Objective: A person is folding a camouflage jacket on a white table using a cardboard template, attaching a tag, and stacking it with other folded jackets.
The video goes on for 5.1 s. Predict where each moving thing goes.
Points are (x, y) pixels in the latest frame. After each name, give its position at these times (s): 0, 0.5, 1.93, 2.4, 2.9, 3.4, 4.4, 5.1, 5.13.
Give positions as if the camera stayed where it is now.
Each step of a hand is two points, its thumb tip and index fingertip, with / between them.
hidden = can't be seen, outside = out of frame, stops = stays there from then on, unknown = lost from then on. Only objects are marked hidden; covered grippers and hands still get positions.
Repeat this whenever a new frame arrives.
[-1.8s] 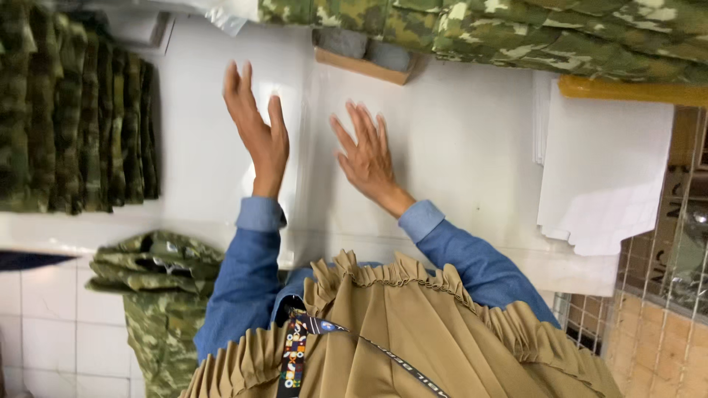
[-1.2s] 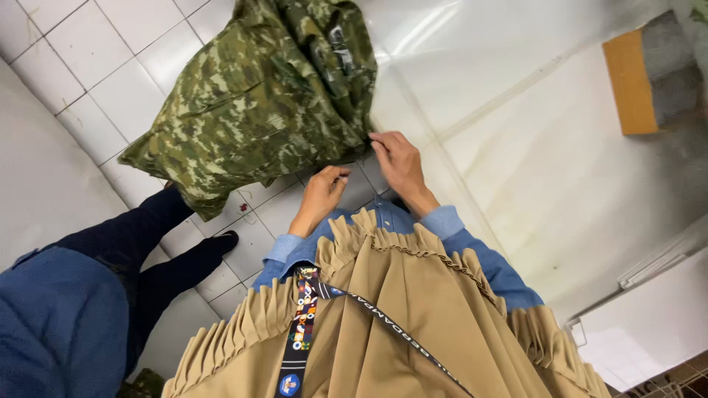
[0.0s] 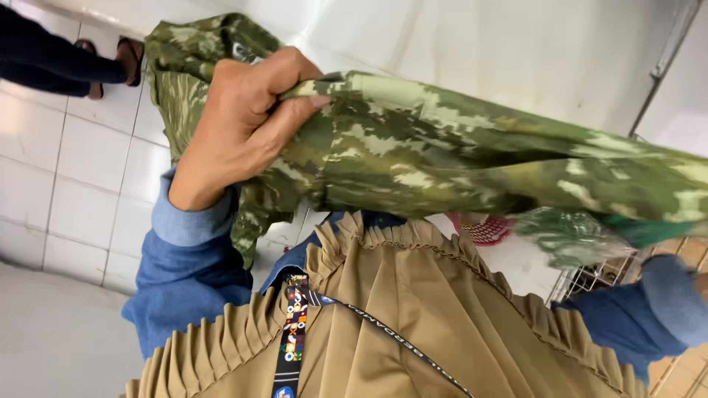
camouflage jacket: (442, 155) (384, 52) (370, 40) (370, 42) (357, 27) (340, 6) (360, 11) outside outside
left hand: (328, 88)/(300, 106) (358, 16)/outside (354, 15)/outside outside unknown

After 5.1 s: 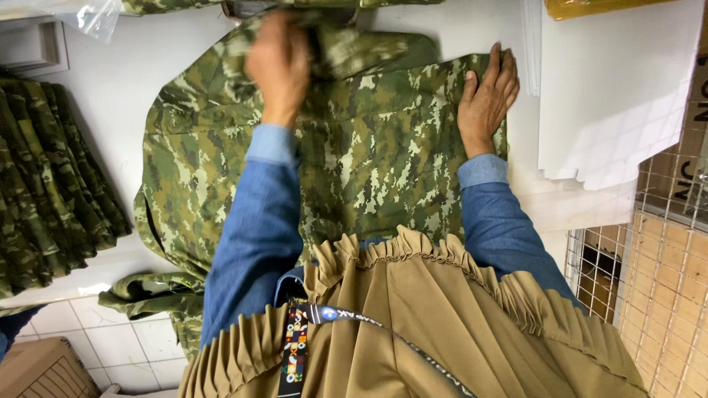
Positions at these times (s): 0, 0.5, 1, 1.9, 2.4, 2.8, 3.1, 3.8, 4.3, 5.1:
white cardboard template: (617, 94) (617, 94) (617, 94) (617, 94) (617, 94) (617, 94) (617, 94) (618, 110) (624, 126) (483, 187)
left hand: (283, 28)/(293, 23) (308, 141)/(292, 110) (285, 109)/(262, 80) (214, 253)/(179, 259) (226, 199)/(196, 185) (266, 171)/(241, 149) (360, 187)/(347, 161) (401, 198)/(392, 176) (430, 198)/(428, 178) (445, 239)/(445, 218)
right hand: (473, 68)/(500, 42) (483, 45)/(501, 25) unknown

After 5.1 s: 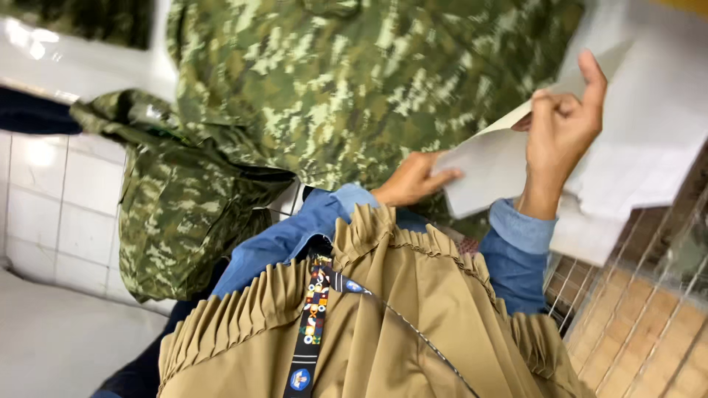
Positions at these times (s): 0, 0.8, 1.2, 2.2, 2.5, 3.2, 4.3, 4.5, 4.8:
white cardboard template: (514, 144) (285, 57) (266, 41) (261, 62) stops
left hand: (460, 177)/(463, 166) (148, 77)/(147, 73) (191, 89)/(177, 75) (291, 64)/(270, 29) (291, 64)/(269, 30) (287, 62)/(266, 28) (279, 58)/(256, 23) stops
right hand: (551, 103)/(585, 61) (342, 56)/(360, 31) (341, 52)/(352, 38) (352, 26)/(375, 16) outside (359, 41)/(369, 32) (338, 62)/(344, 75) (337, 60)/(345, 72) (337, 58)/(344, 69)

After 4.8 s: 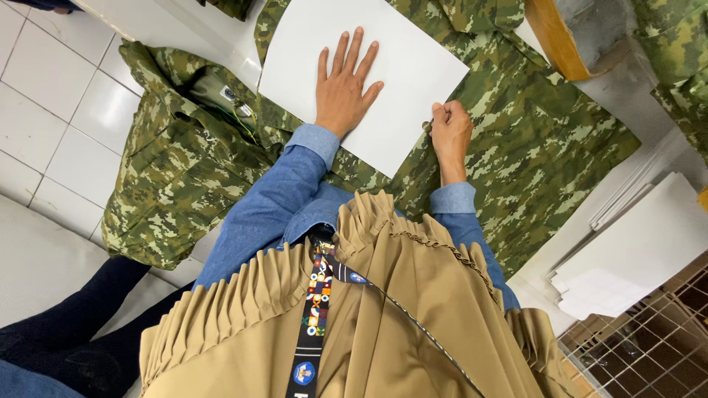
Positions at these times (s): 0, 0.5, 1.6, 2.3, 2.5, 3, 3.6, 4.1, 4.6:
camouflage jacket: (470, 138) (470, 138) (456, 130) (446, 140) (440, 138) (442, 138) (451, 159) stops
left hand: (385, 83)/(379, 42) (383, 84)/(378, 44) (354, 71)/(377, 59) (363, 82)/(368, 85) (380, 89)/(368, 76) (351, 80)/(356, 79) (453, 132)/(463, 87) (437, 115)/(455, 85) (421, 111)/(426, 105)
right hand: (436, 105)/(438, 118) (435, 105)/(439, 120) (364, 191)/(355, 177) (389, 101)/(393, 96) (373, 156)/(371, 157) (362, 75)/(360, 42) (384, 152)/(391, 127) (436, 122)/(435, 121) (440, 118)/(439, 143)

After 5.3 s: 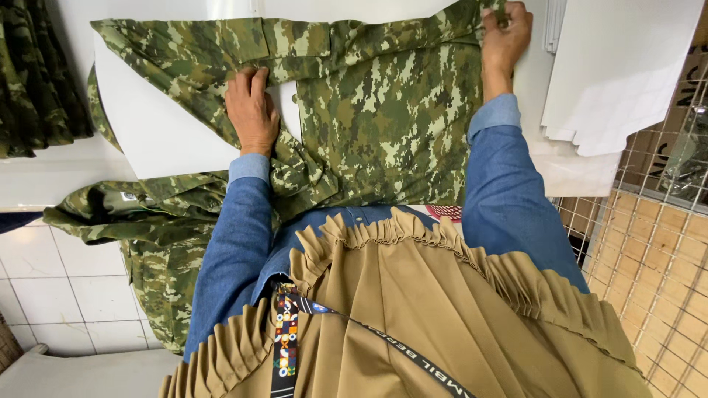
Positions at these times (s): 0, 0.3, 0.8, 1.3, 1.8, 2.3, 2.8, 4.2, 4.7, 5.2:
camouflage jacket: (332, 105) (329, 113) (325, 100) (309, 107) (291, 107) (311, 116) (317, 118) (332, 84) (326, 87) (301, 81)
left hand: (263, 103)/(265, 74) (268, 95)/(265, 88) (262, 97)/(252, 104) (246, 97)/(230, 76) (185, 93)/(185, 109) (184, 104)/(176, 100) (177, 87)/(180, 94) (247, 96)/(243, 110) (227, 115)/(225, 119) (225, 121)/(224, 122)
right hand: outside (537, 63)/(544, 58) (438, 23)/outside (265, 66)/(258, 19) (240, 119)/(240, 81) (312, 203)/(336, 172) unknown

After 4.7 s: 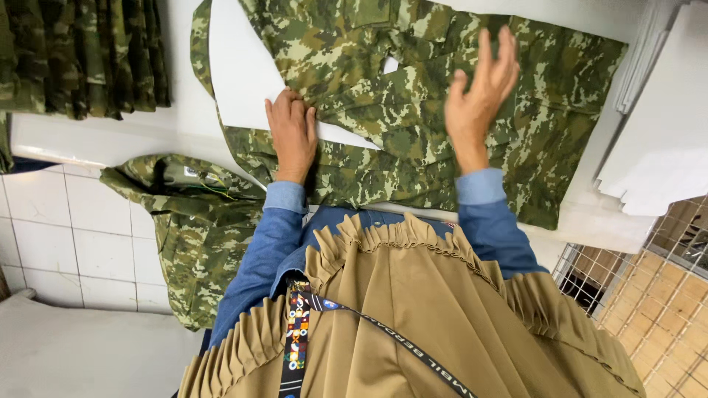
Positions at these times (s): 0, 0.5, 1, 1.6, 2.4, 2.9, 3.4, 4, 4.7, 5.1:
camouflage jacket: (409, 105) (400, 100) (398, 98) (411, 107) (438, 134) (427, 86) (416, 120) (419, 123) (407, 106) (411, 109)
left hand: (311, 114)/(308, 117) (308, 119)/(306, 120) (311, 117)/(306, 115) (315, 212)/(350, 218) (341, 146)/(331, 121) (377, 97)/(376, 86) (365, 119)/(366, 113) (351, 119)/(361, 110) (345, 111)/(356, 107) (357, 101)/(363, 96)
right hand: (465, 78)/(487, 38) outside (273, 103)/(264, 56) (347, 173)/(347, 131) (373, 214)/(352, 152) (372, 102)/(402, 110) (434, 179)/(437, 151) (570, 116)/(585, 144) unknown

